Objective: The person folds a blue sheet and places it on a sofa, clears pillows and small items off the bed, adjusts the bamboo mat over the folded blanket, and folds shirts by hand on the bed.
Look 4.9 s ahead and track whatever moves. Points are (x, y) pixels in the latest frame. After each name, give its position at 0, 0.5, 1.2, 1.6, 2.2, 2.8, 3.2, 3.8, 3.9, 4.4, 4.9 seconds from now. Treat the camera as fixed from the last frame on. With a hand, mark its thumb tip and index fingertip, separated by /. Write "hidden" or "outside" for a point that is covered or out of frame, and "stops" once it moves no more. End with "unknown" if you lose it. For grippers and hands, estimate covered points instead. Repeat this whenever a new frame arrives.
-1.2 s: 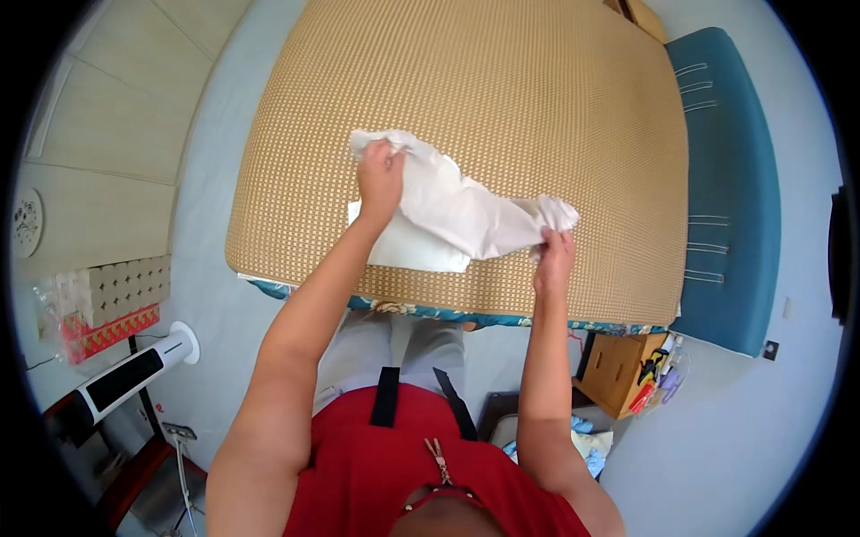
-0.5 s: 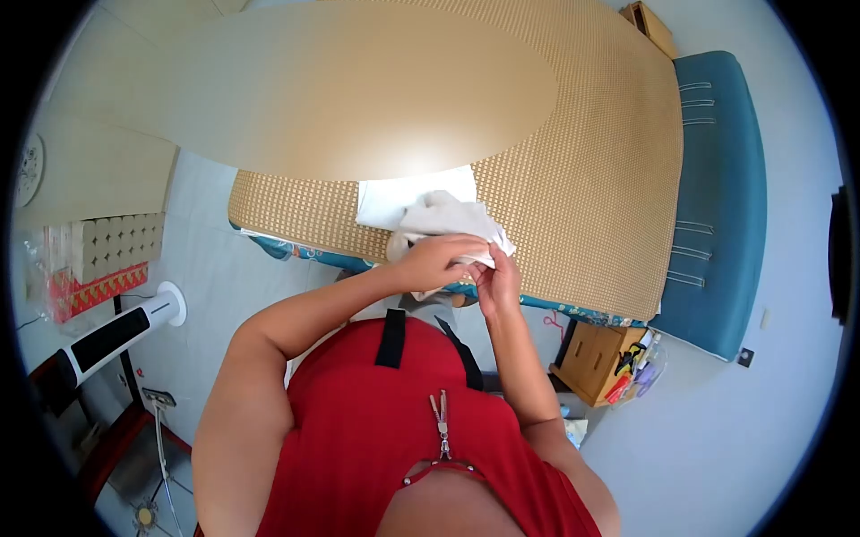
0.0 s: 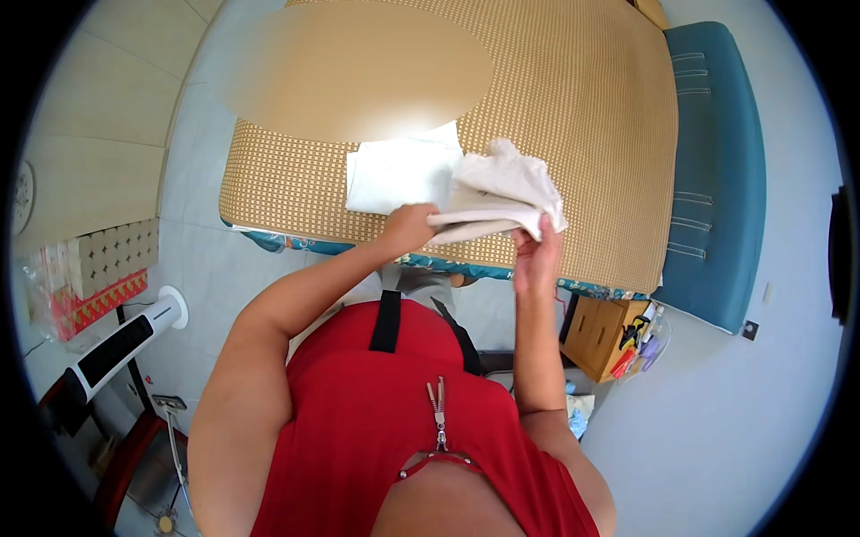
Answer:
pale pink T-shirt with dark logo: (503, 196) (489, 290) (528, 237) (499, 288) (551, 193) (500, 194) stops
left hand: (435, 226)/(439, 213) (437, 285)/(433, 285) (469, 245)/(480, 244) (450, 265)/(456, 268) (496, 236)/(506, 232) (376, 201)/(375, 178) (372, 203)/(369, 179) unknown
right hand: (548, 217)/(547, 205) (516, 337)/(505, 338) (552, 295)/(548, 291) (542, 293)/(539, 291) (588, 249)/(590, 240) (438, 199)/(443, 198) (436, 196)/(437, 197) (431, 196)/(435, 198) (435, 194)/(436, 197) (480, 216)/(479, 221) (477, 213)/(476, 216)

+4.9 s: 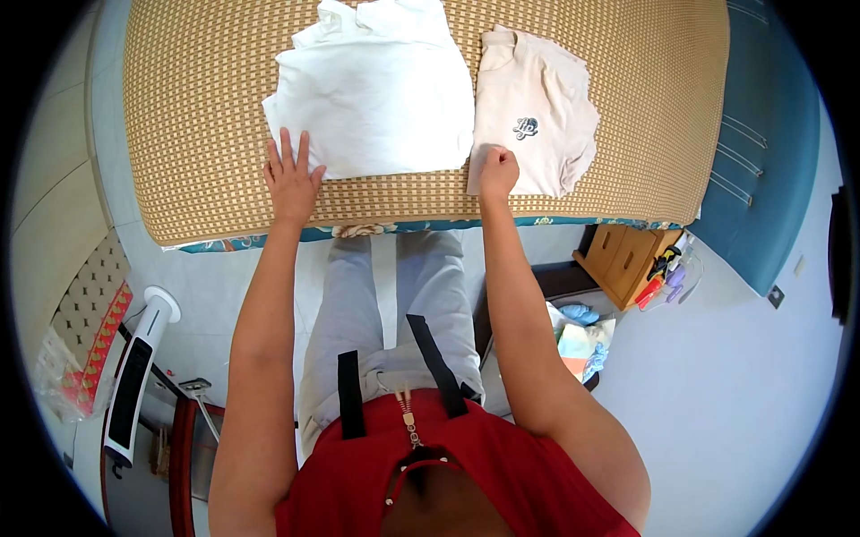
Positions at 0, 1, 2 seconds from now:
right hand: (490, 148)/(489, 152) (408, 139)/(418, 138) (521, 279)/(524, 271)

